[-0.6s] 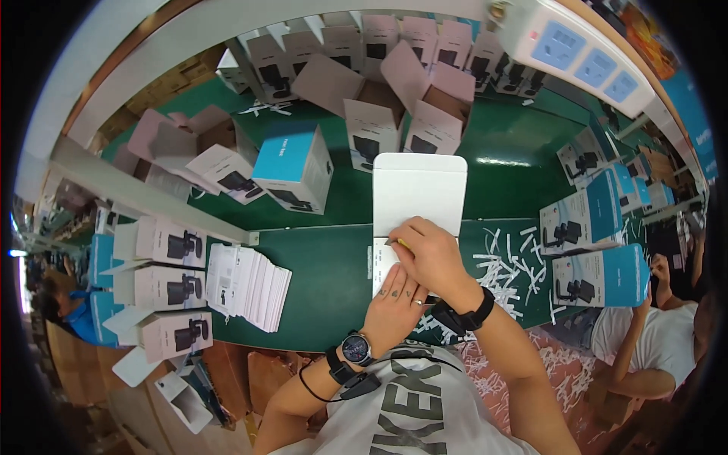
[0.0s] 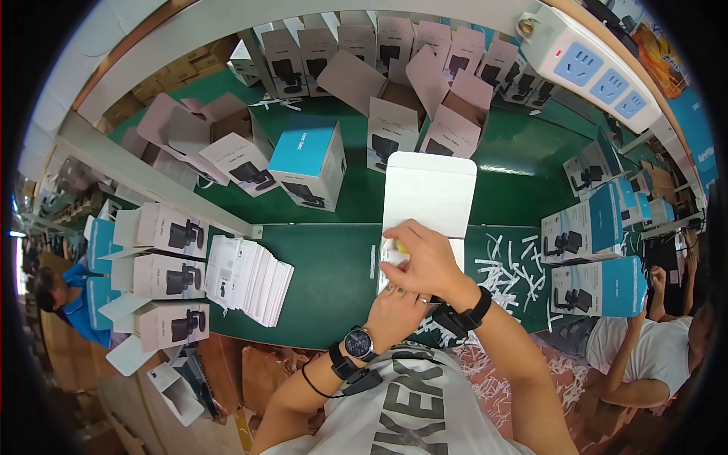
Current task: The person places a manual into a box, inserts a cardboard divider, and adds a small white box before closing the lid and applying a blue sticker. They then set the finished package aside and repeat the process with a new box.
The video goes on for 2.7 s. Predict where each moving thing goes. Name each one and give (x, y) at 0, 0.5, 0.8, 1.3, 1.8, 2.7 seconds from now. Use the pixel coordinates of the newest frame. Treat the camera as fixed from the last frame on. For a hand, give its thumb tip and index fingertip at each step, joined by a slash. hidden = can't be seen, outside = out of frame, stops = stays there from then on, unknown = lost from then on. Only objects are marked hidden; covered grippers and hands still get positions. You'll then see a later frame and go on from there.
white product box with blue lid: (427, 235) (426, 242) (414, 244) (410, 273) (412, 274) (408, 269)
small yellow hand tool: (400, 246) (509, 258) (486, 254) (443, 288) (455, 300) (470, 316)
left hand: (427, 307)/(430, 282) (426, 308)/(436, 272) (424, 317)/(427, 271) (400, 311)/(399, 272) (404, 317)/(410, 286) (386, 309)/(385, 262)
right hand: (392, 253)/(391, 244) (499, 253)/(500, 246) (498, 227)/(468, 226) (432, 293)/(426, 283) (386, 288)/(383, 281) (444, 317)/(459, 283)

